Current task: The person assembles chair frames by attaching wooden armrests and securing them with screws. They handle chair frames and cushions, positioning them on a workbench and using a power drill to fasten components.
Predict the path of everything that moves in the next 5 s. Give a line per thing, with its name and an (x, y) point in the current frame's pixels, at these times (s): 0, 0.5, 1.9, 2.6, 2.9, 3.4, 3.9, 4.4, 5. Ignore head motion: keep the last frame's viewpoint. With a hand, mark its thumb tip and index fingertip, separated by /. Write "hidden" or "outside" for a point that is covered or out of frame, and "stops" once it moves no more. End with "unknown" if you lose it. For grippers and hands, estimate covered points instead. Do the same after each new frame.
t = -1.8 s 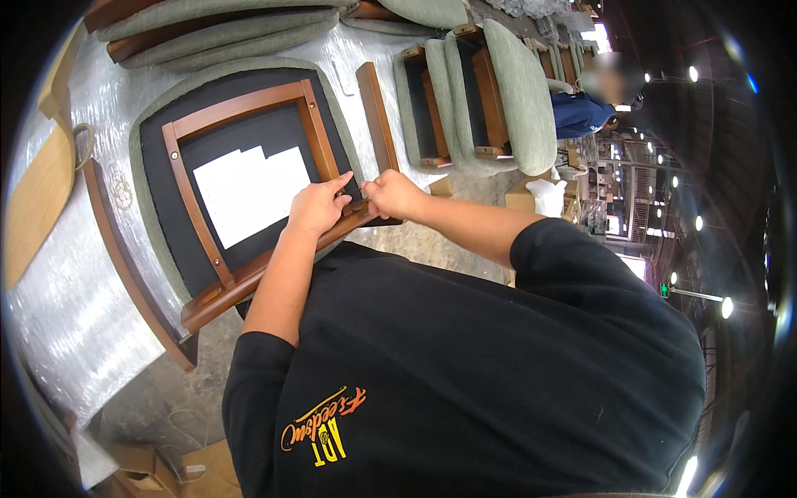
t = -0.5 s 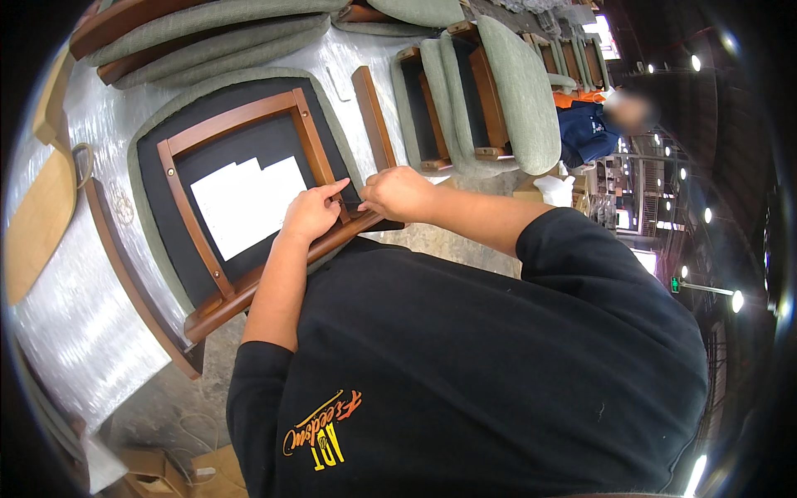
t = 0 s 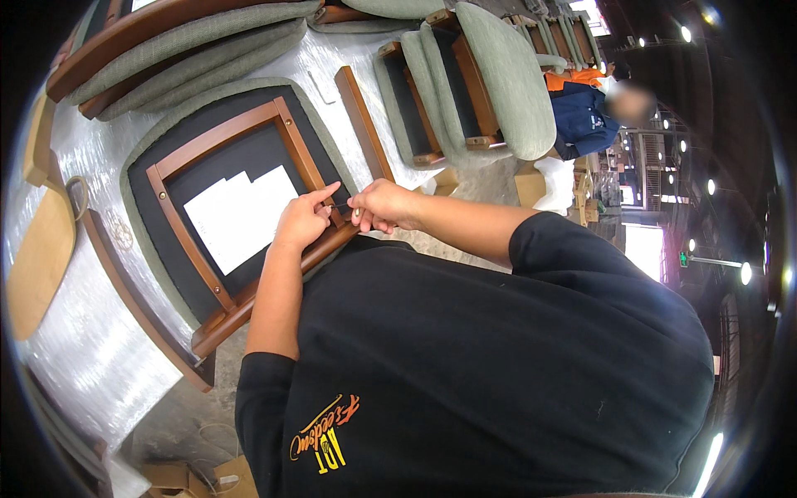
green cushioned chair seat with wooden frame: (234, 207) (236, 207) (276, 194) (275, 194) (259, 199) (238, 202) (265, 241) outside hidden
small metal hex key: (339, 205) (351, 187) (365, 181) (357, 168) (346, 168) (345, 174) (368, 174) hidden hidden
left hand: (328, 211)/(337, 185) (323, 211)/(335, 187) (316, 201)/(309, 204) (323, 201)/(318, 204) (321, 215)/(304, 204) (158, 244)/(138, 269) (230, 333)/(201, 325) outside unknown
right hand: (351, 201)/(358, 218) (360, 186)/(371, 205) (373, 189)/(375, 198) (357, 174)/(359, 184) (347, 172)/(349, 171) (351, 200)/(355, 178) (380, 185)/(377, 174) unknown

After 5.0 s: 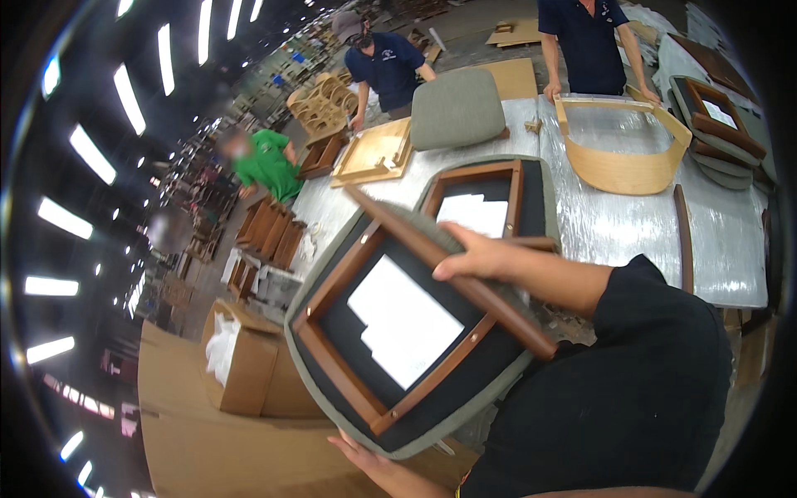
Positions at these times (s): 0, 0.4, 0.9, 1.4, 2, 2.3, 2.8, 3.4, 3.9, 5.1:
green cushioned chair seat with wooden frame: (405, 324) (322, 280) (353, 224) (366, 232) stops
left hand: (328, 446)/(339, 415) (296, 348)/(303, 342) (330, 270)/(330, 265) (343, 273)/(356, 276) stops
right hand: (442, 274)/(445, 228) (328, 244)/(347, 220) (367, 202)/(382, 184) (383, 209)/(393, 194) (395, 213)/(401, 209) (392, 216)/(398, 206) (362, 211)/(363, 209) (366, 262)/(369, 243) (396, 280)/(410, 272) (408, 307)/(419, 289)

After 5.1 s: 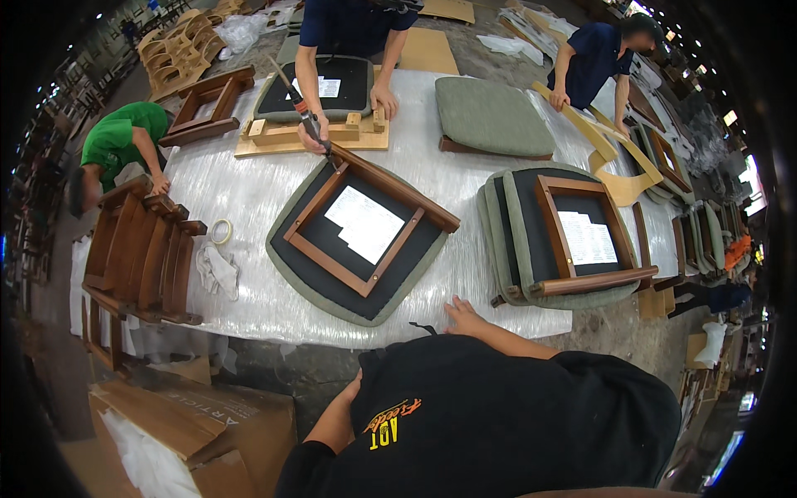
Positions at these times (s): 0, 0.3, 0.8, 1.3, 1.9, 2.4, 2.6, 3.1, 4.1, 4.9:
right hand: (445, 332)/(445, 304) (444, 328)/(444, 299) (446, 326)/(445, 300) (446, 327)/(446, 301) (447, 328)/(446, 301) (434, 236)/(438, 234) (413, 183)/(422, 174) (397, 196)/(410, 186) stops

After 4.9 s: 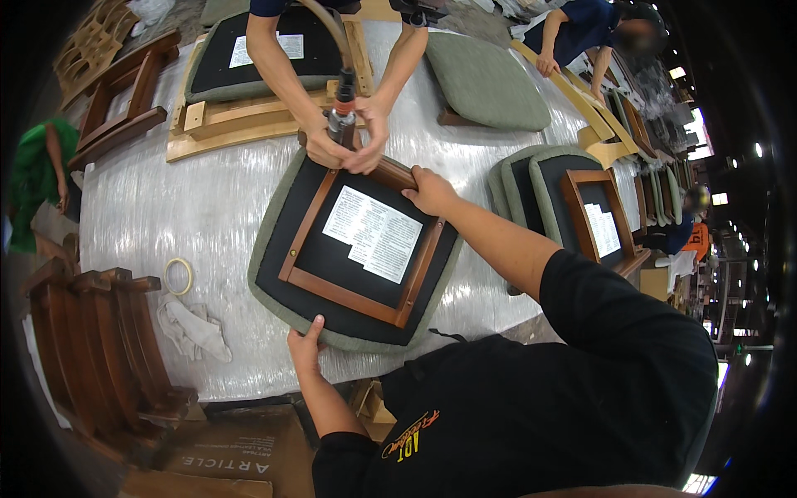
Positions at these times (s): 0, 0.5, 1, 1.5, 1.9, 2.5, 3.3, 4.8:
left hand: (320, 316)/(310, 315) (320, 316)/(310, 314) (306, 315)/(293, 314) (293, 198)/(266, 200) (289, 199)/(270, 201) (288, 201)/(272, 203) (287, 202)/(273, 205) (288, 199)/(275, 198)

